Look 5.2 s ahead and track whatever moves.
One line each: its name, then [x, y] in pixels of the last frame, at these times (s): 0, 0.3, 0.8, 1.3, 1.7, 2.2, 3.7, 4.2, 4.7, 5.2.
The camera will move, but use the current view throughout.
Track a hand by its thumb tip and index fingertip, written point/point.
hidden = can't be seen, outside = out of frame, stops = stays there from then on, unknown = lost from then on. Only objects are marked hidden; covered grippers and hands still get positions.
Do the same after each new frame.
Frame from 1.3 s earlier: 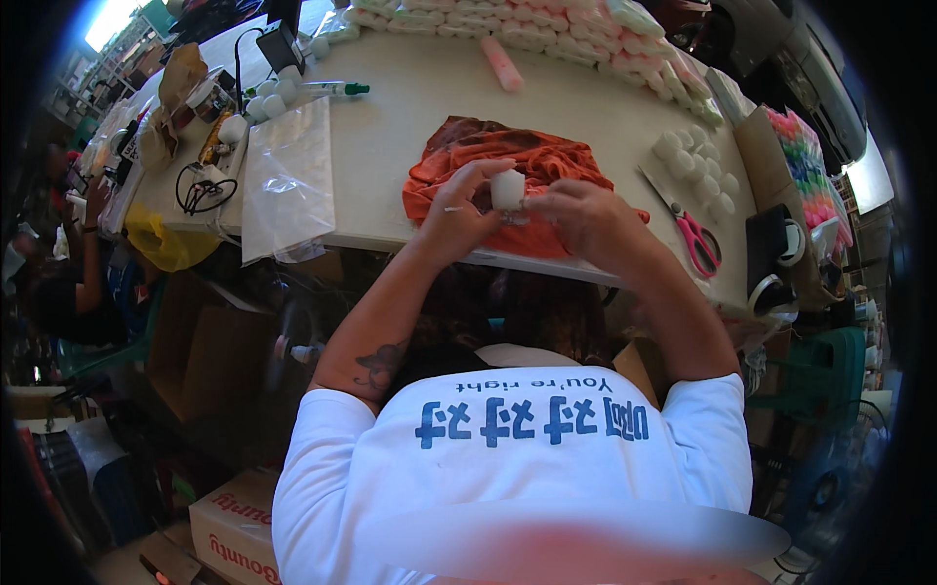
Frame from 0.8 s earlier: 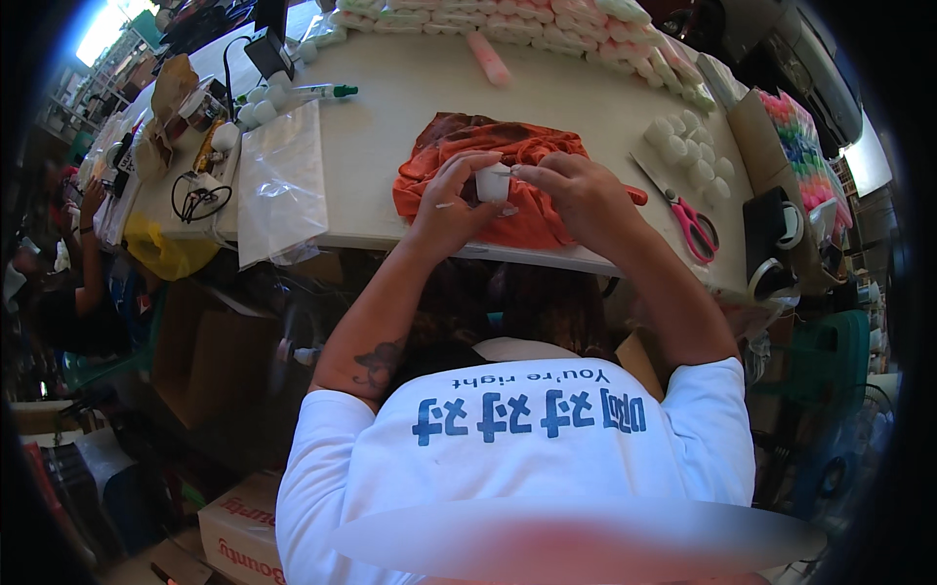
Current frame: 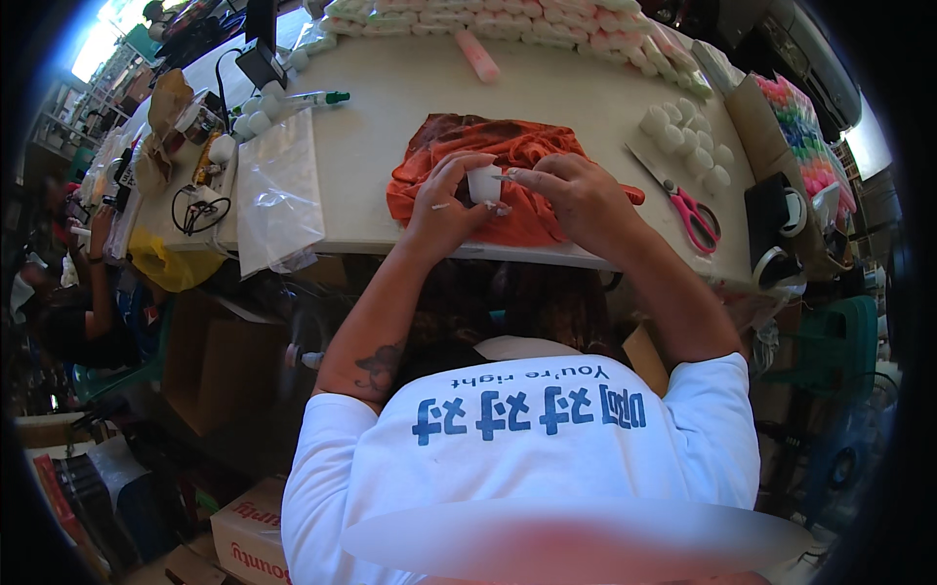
orange-handled knife: [630, 193] [623, 188] [620, 187] [614, 187] [619, 181] [620, 189] [609, 226] [615, 219] [616, 219] [607, 224]
left hand: [506, 209]/[488, 160] [505, 208]/[488, 160] [502, 203]/[481, 160] [498, 203]/[481, 164] [501, 204]/[484, 166] [506, 202]/[480, 159] [500, 191]/[464, 160] [498, 193]/[464, 161] [498, 193]/[459, 135] [491, 193]/[472, 150]
right hand: [545, 197]/[514, 177] [539, 195]/[508, 172] [539, 198]/[508, 182] [535, 207]/[502, 194] [540, 207]/[507, 192] [540, 197]/[510, 180] [526, 207]/[500, 185] stops

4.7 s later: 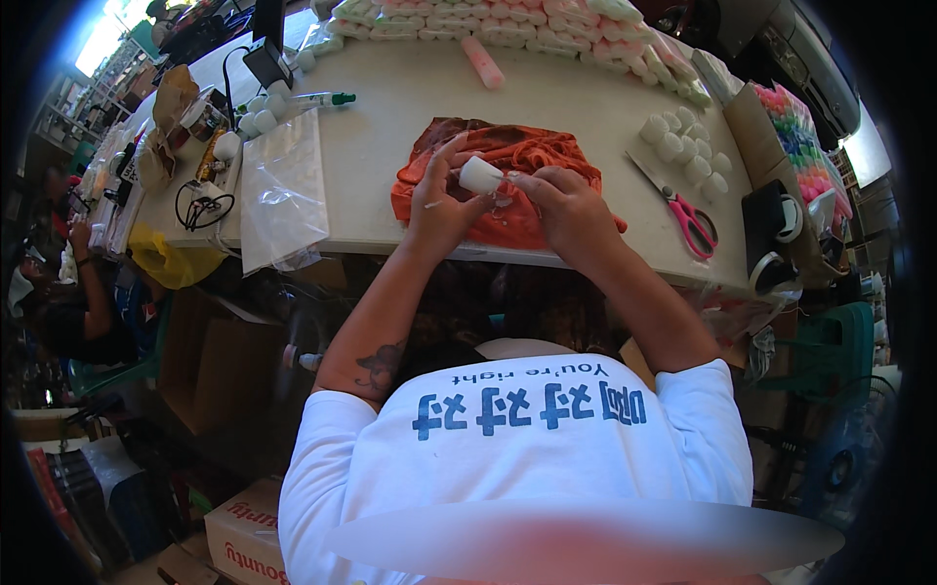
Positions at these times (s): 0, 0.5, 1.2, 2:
orange-handled knife: [616, 224] [607, 228] [622, 213] [612, 200]
left hand: [501, 197]/[464, 139] [494, 196]/[476, 154] [501, 202]/[480, 157] [507, 209]/[488, 157]

